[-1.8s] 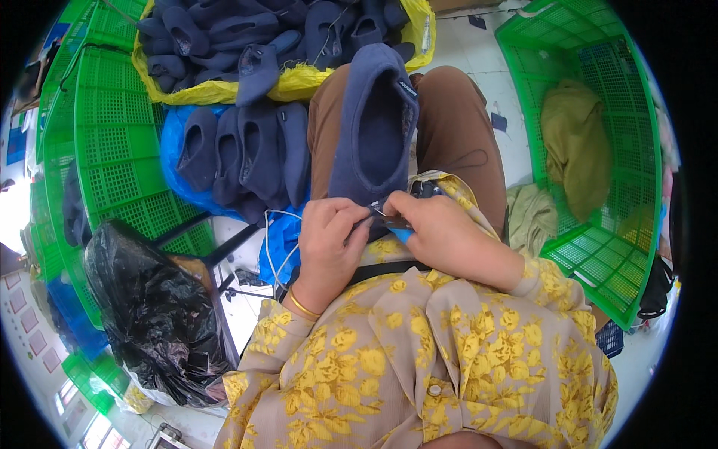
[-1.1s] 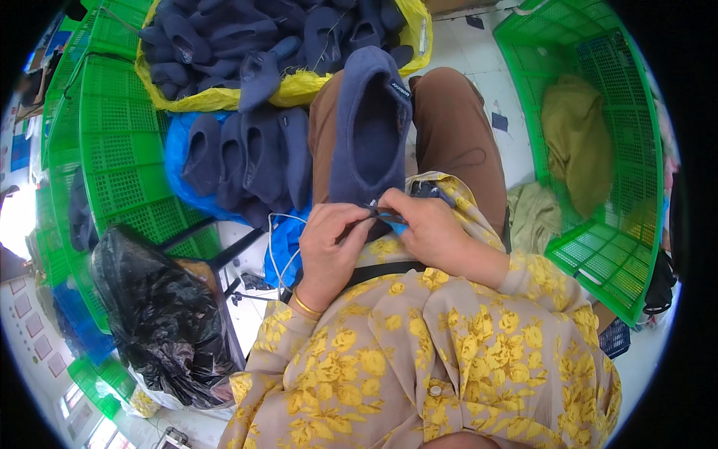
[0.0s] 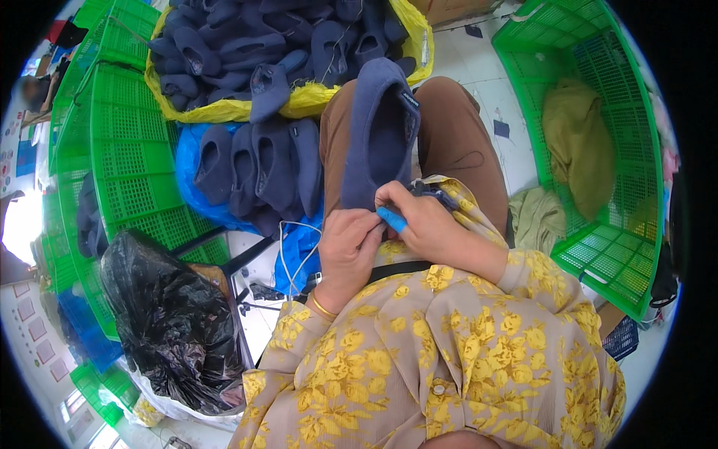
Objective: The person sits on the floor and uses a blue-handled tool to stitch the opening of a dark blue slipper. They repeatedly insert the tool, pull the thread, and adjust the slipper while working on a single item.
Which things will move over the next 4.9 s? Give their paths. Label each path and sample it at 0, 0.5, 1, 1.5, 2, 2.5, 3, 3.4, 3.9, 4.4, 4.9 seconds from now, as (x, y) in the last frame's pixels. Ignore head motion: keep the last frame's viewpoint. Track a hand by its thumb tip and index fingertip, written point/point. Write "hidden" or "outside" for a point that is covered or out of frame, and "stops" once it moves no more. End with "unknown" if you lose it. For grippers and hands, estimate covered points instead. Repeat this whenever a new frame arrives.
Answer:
dark blue slipper: (379, 137) (392, 116) (386, 144) (422, 170) (405, 174) (405, 174) (405, 174) (408, 160) (422, 174) (422, 171) (420, 168)
black thread snips: (421, 193) (386, 167) (440, 133) (569, 150) (535, 184) (538, 200) (534, 215) (541, 247) (528, 221) (495, 168) (481, 186)
dark blue fabric bow: hidden hidden (449, 138) (449, 138) (449, 138) (449, 138) (449, 138) (430, 130) (445, 151) (447, 145) (441, 135)
left hand: (378, 228)/(379, 217) (383, 230)/(386, 220) (368, 192)/(389, 174) (423, 179)/(416, 174) (381, 115)/(374, 108) (278, 74)/(286, 80) (387, 103)/(373, 122) (406, 125)/(398, 130) (422, 135)/(413, 139) (424, 132)/(420, 137) (418, 122)/(418, 130)
right hand: (388, 216)/(383, 201) (364, 184)/(350, 169) (403, 140)/(394, 135) (539, 142)/(533, 131) (514, 178)/(510, 171) (520, 192)/(516, 189) (519, 205)/(513, 206) (539, 241)/(540, 246) (530, 205)/(530, 201) (465, 165)/(456, 163) (459, 210)/(467, 201)

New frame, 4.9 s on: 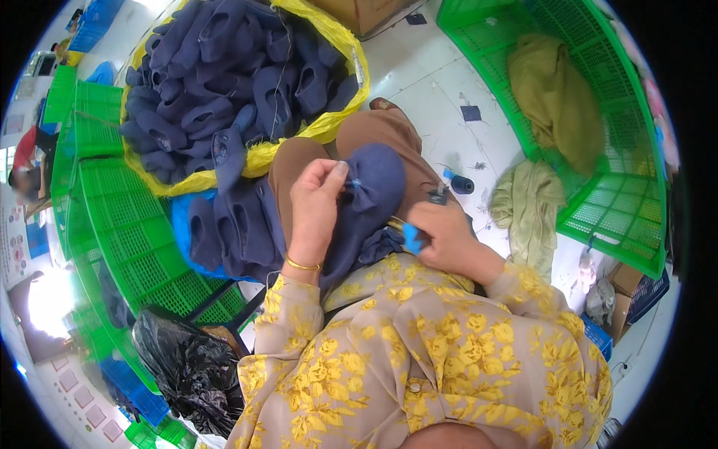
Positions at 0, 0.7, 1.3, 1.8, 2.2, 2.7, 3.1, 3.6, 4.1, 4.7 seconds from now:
dark blue slipper: (359, 211) (364, 213) (363, 212) (363, 214) (361, 219) (359, 218) (361, 215) (361, 215) (358, 218) (374, 208)
black thread snips: (432, 208) (506, 188) (436, 186) (425, 188) (423, 178) (404, 215) (403, 215) (400, 228) (395, 232) (429, 192)
dark blue fabric bow: (357, 184) (367, 186) (373, 187) (368, 186) (371, 192) (373, 198) (368, 180) (377, 186) (371, 193) (381, 181)
left hand: (347, 165)/(350, 171) (355, 166)/(356, 174) (351, 173)/(351, 165) (358, 189)/(358, 180) (360, 201)/(359, 195) (365, 186)/(361, 186) (355, 170)/(359, 177) (359, 189)/(355, 174) (345, 212)/(352, 204) (375, 200)/(368, 185)
right hand: (414, 238)/(418, 229) (485, 178)/(475, 186) (409, 204)/(406, 178) (398, 208)/(396, 201) (383, 191)/(379, 198) (397, 226)/(400, 215) (387, 227)/(396, 216) (395, 242)/(397, 233) (395, 241)/(396, 236) (404, 192)/(408, 195)

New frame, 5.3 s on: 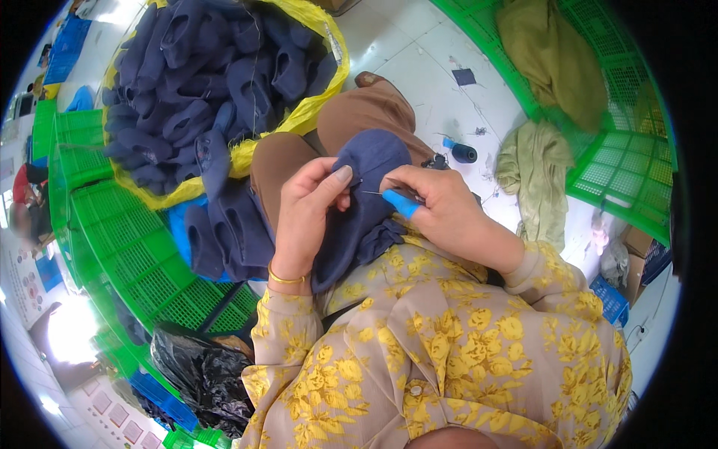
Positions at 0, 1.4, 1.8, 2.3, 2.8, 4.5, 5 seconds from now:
dark blue slipper: (355, 210) (354, 212) (355, 213) (359, 212) (359, 214) (369, 202) (367, 207)
black thread snips: (417, 186) (409, 182) (407, 186) (407, 181) (401, 181) hidden hidden
left hand: (347, 170)/(352, 168) (348, 170)/(357, 169) (347, 173)/(356, 177) (348, 173)/(355, 176) (346, 173)/(356, 178) (366, 163)/(369, 171) (356, 165)/(360, 173)
right hand: (406, 204)/(388, 183) (398, 194)/(381, 184) (405, 204)/(382, 185) (401, 198)/(379, 184) (396, 193)/(389, 173) (673, 221)/(661, 222) unknown

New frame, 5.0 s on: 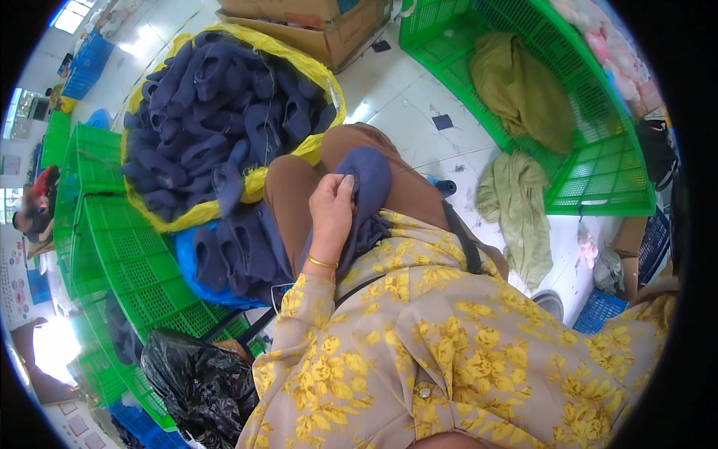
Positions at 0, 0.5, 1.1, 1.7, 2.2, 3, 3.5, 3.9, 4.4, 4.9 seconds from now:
dark blue slipper: (359, 211) (357, 208) (352, 199) (340, 203) (350, 203) (354, 199) (353, 201) (358, 196) (355, 195) (347, 194)
black thread snips: hidden hidden (412, 179) (417, 154) (408, 218) (433, 179) (393, 180) (471, 142) (463, 146) (452, 152)
left hand: (350, 176)/(353, 183) (352, 174)/(354, 182) (354, 186)/(353, 186) (361, 200)/(356, 198) (357, 188)/(352, 184) (358, 211)/(357, 209) (355, 199)/(357, 201) (339, 202)/(341, 201) (347, 195)/(331, 199) (351, 189)/(331, 185)

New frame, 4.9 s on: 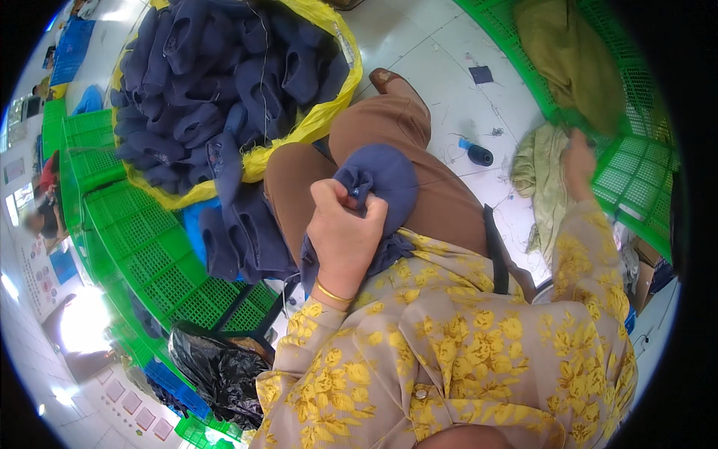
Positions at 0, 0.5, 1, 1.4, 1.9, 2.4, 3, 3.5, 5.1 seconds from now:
dark blue slipper: (365, 208) (371, 216) (360, 215) (360, 215) (360, 215) (362, 216) (368, 212) (370, 212) (341, 203)
black thread snips: (500, 140) (485, 154) (457, 248) (409, 215) (428, 213) (525, 114) (611, 128) (635, 140) hidden
dark blue fabric bow: (356, 191) (366, 195) (375, 215) (375, 215) (375, 215) (376, 214) (371, 200) (365, 199) (334, 180)
left hand: (369, 195)/(344, 194) (364, 200)/(362, 201) (402, 236)/(397, 238) (371, 249)/(368, 253) (376, 236)/(380, 234) (388, 226)/(390, 219) (369, 211)/(368, 203) (368, 200)/(372, 196) (312, 237)/(312, 236)
right hand: (577, 146)/(576, 135) (481, 161)/(477, 145) (442, 261)/(427, 248) (422, 231)/(394, 229) (413, 243)/(402, 231) (515, 108)/(508, 109) (608, 115)/(607, 112) (633, 131)/(632, 130) (461, 151)/(454, 156)

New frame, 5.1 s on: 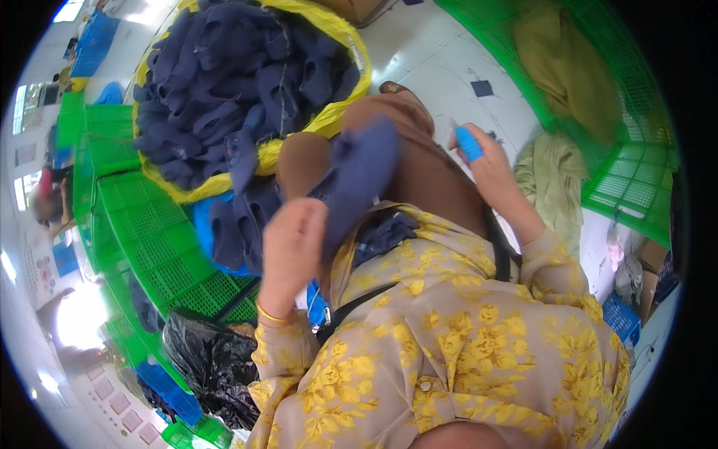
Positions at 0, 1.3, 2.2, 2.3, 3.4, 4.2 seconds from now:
dark blue slipper: (350, 185) (279, 203) stops
dark blue slipper: (241, 161) (244, 168) (347, 185) stops
black thread snips: hidden hidden (423, 198) (420, 201) (464, 194) (454, 232)
dark blue fabric bow: hidden hidden (386, 214) (385, 216) (393, 218) (392, 258)
left hand: (321, 213)/(321, 214) (252, 188)/(249, 185) (375, 217)/(370, 201) (388, 230)/(381, 206) (384, 217)/(387, 201) (386, 263)/(386, 248)
right hand: (461, 138)/(455, 145) (654, 157)/(656, 151) (410, 219)/(401, 205) (408, 219)/(400, 207) (433, 212)/(428, 181) (454, 247)/(414, 244)

